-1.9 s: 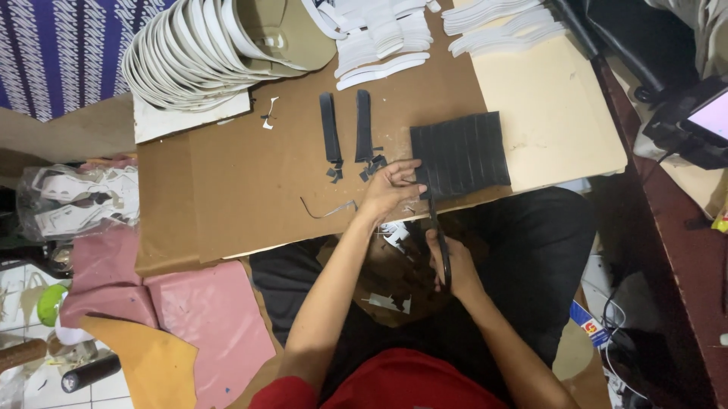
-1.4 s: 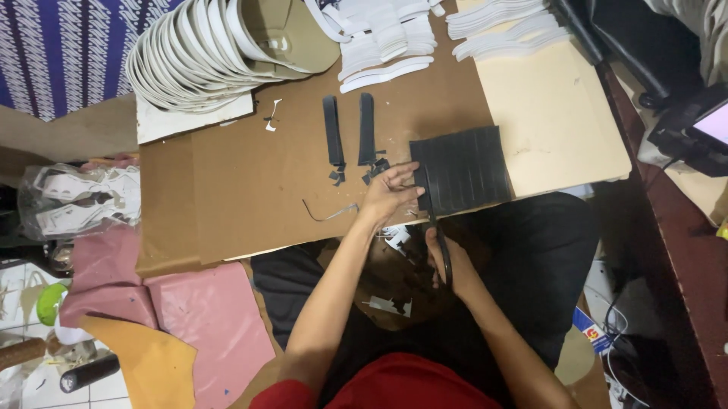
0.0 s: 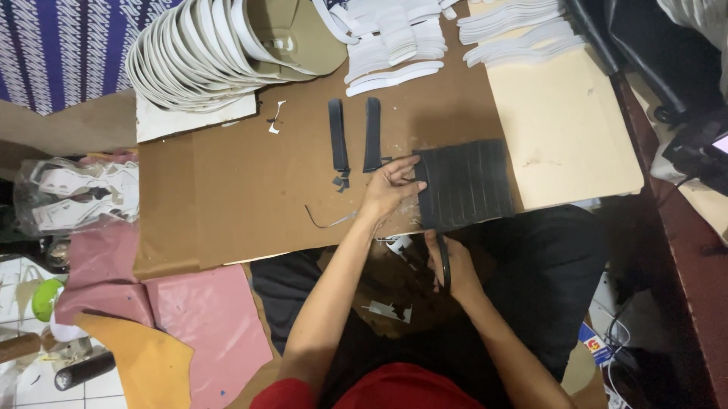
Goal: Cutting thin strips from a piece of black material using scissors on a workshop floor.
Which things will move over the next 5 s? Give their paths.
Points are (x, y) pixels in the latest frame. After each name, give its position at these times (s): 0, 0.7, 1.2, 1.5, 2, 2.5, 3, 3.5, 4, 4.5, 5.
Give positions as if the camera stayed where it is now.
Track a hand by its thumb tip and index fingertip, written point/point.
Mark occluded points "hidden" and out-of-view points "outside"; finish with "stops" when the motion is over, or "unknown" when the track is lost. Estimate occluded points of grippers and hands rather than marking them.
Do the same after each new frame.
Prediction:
large black scissors: (438, 229) (438, 216) (434, 227) (444, 247) (437, 265) (438, 265) (460, 249) (490, 228) (441, 258) (430, 261) (431, 260)
thin black strip: hidden (426, 190) (400, 196) (401, 198) (406, 219) (407, 219) (411, 249) (408, 237) (405, 231) (415, 222) (417, 222)
left hand: (425, 187)/(414, 159) (429, 189)/(419, 158) (408, 165)/(402, 156) (401, 201)/(403, 198) (405, 222)/(408, 221) (404, 220)/(410, 221) (416, 248)/(414, 239) (401, 221)/(392, 200) (398, 209)/(406, 208) (410, 222)/(418, 226) (413, 222)/(421, 228)
right hand: (428, 227)/(432, 265) (428, 213)/(430, 249) (426, 233)/(429, 258) (446, 281)/(442, 279) (435, 303)/(442, 297) (432, 295)/(446, 300) (463, 259)/(438, 271) (435, 264)/(453, 255) (435, 279)/(420, 272) (432, 296)/(408, 253) (438, 294)/(415, 246)

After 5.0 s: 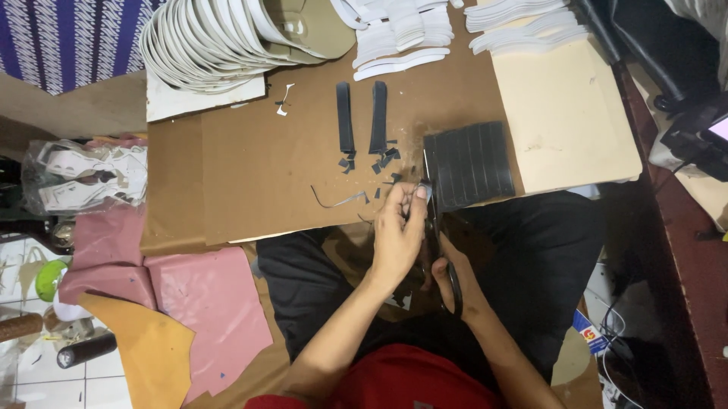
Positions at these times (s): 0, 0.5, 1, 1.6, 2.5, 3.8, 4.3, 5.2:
large black scissors: (437, 233) (440, 240) (442, 240) (440, 243) (462, 227) (477, 225) (484, 228) (450, 240)
thin black strip: (424, 191) (422, 194) (420, 196) (417, 204) (368, 157) (382, 113) stops
left hand: (420, 193)/(427, 199) (422, 196)/(425, 200) (419, 198)/(422, 203) (420, 211)/(422, 213) (366, 146)/(365, 141) (412, 126)/(391, 120) (448, 167)/(425, 165) (435, 191)/(432, 163)
right hand: (443, 262)/(420, 222) (445, 267)/(426, 272) (451, 265)/(438, 282) (455, 265)/(428, 280) (472, 235)/(459, 267) (485, 235)/(464, 267) (491, 241)/(468, 267) (447, 249)/(443, 278)

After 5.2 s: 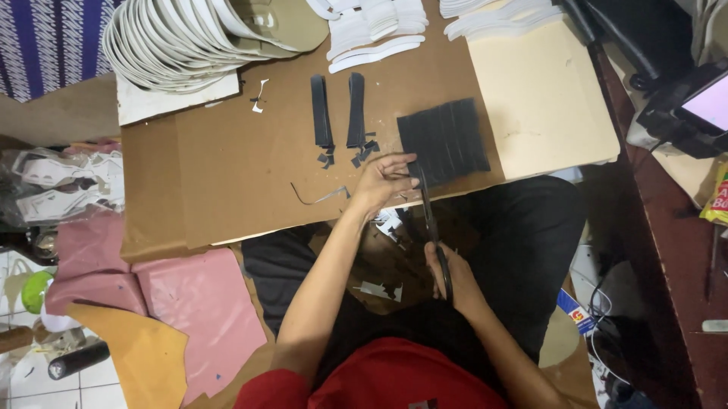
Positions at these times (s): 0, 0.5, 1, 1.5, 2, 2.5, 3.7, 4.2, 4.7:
large black scissors: (433, 233) (433, 232) (432, 230) (431, 228) (432, 229) (433, 221) (430, 197) (427, 192) (425, 182)
black lined sheet: (444, 143) (443, 147) (443, 146) (444, 154) (445, 158) (449, 162) (447, 149) (448, 146) (450, 143)
left hand: (417, 184)/(413, 156) (417, 190)/(413, 161) (417, 190)/(412, 162) (417, 191)/(411, 164) (420, 195)/(412, 168) (421, 189)/(412, 162) (417, 165)/(408, 137) (415, 155)/(405, 127) (415, 154)/(403, 127)
right hand: (430, 242)/(429, 270) (431, 239)/(427, 269) (429, 237)/(429, 271) (428, 236)/(428, 269) (427, 234)/(428, 270) (427, 227)/(426, 260) (425, 196)/(423, 234) (421, 191)/(422, 231) (418, 181)/(420, 221)

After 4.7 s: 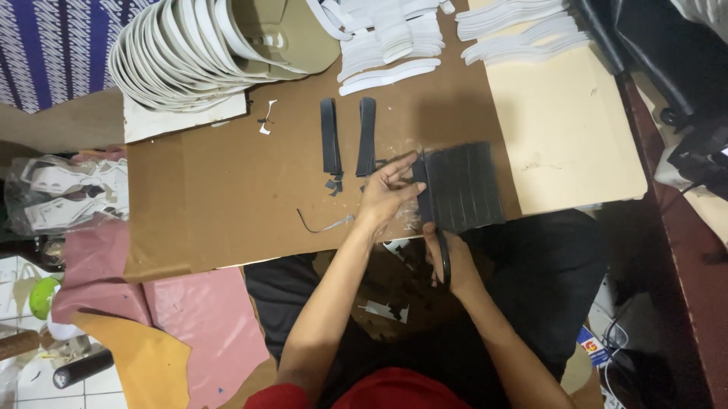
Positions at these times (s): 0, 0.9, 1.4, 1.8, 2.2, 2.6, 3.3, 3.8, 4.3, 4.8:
large black scissors: (436, 219) (504, 184) (522, 205) (495, 200) (430, 252) (433, 253) (436, 261) stops
black lined sheet: (464, 186) (460, 219) stops
thin black strip: (423, 191) (413, 247) (444, 234) (429, 218) (381, 214) (387, 219) (381, 210) (377, 201) (390, 198) (392, 182)
left hand: (426, 189)/(414, 158) (418, 248)/(420, 242) (431, 259)/(433, 256) (421, 210)/(414, 189) (414, 204)/(401, 185) (420, 212)/(408, 192) (420, 212)/(406, 193) (420, 211)/(406, 187) (420, 214)/(400, 180) (412, 212)/(397, 185)
right hand: (427, 219)/(428, 258) (444, 206)/(467, 197) (461, 205)/(479, 212) (470, 205)/(460, 212) (429, 274)/(414, 275) (431, 278)/(413, 251) (436, 287)/(420, 289) (442, 283)/(430, 299) (443, 279)/(425, 293) (440, 283)/(429, 299)

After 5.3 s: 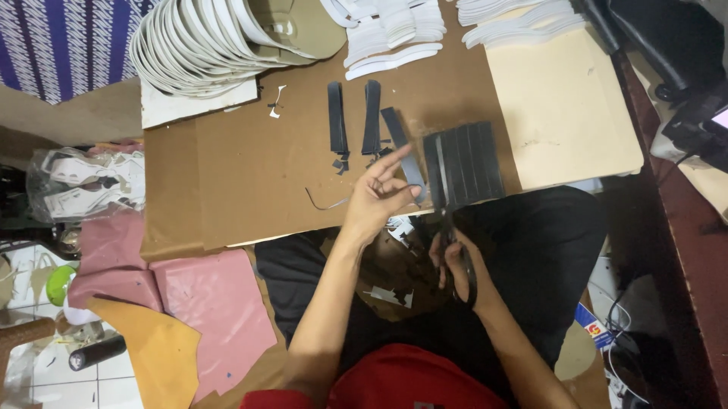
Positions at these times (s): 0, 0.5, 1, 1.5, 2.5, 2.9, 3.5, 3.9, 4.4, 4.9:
large black scissors: (448, 222) (454, 204) (434, 244) (433, 245) (488, 184) (475, 158) (471, 174) (461, 186) (464, 191) (464, 200)
thin black strip: (404, 153) (407, 199) (408, 186) (404, 189) (425, 189) (412, 199) (348, 147) (343, 118) (337, 108) (337, 113)
left hand: (420, 193)/(407, 149) (408, 175)/(389, 144) (402, 187)/(405, 190) (402, 191)/(403, 195) (385, 192)/(398, 177) (395, 222)/(395, 209) (340, 143)/(342, 139) (336, 111)/(334, 113) (348, 111)/(333, 109) (395, 131)/(381, 115)
right hand: (458, 240)/(432, 252) (416, 240)/(432, 230) (433, 268)/(429, 268) (435, 275)/(438, 280) (431, 203)/(445, 201) (427, 193)/(447, 188) (434, 205)/(455, 203) (425, 214)/(445, 213) (429, 219)/(447, 221) (445, 217)/(451, 229)

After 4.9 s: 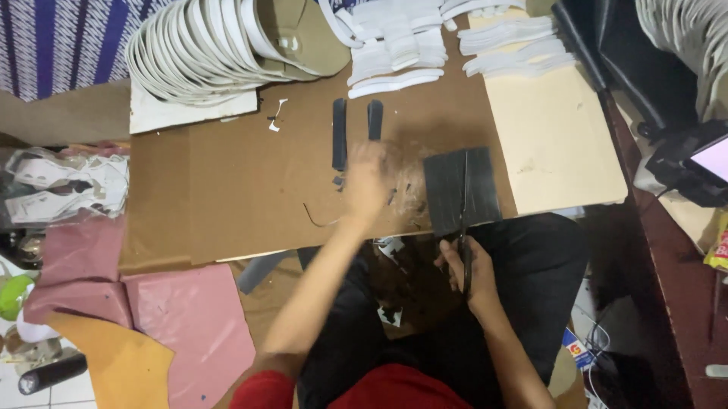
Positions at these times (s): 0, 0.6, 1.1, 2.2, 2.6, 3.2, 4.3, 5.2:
large black scissors: (463, 227) (462, 249) (459, 255) (444, 265) (443, 262) (445, 260) (444, 251) (444, 243)
black lined sheet: (462, 190) (466, 190) (457, 172) (454, 179) (453, 179) (454, 178) (456, 181) (458, 189)
left hand: (399, 159)/(385, 142) (445, 202)/(428, 188) (432, 202)/(432, 183) (434, 221)/(429, 194) (434, 220)/(429, 193) (434, 221)/(430, 195) (432, 217)/(426, 190) (432, 213)/(423, 183)
right hand: (445, 244)/(450, 255) (443, 271)/(449, 281) (454, 275)/(449, 291) (445, 273)/(437, 294) (442, 270)/(435, 292) (445, 266)/(436, 293) (445, 256)/(437, 288) (445, 248)/(438, 280)

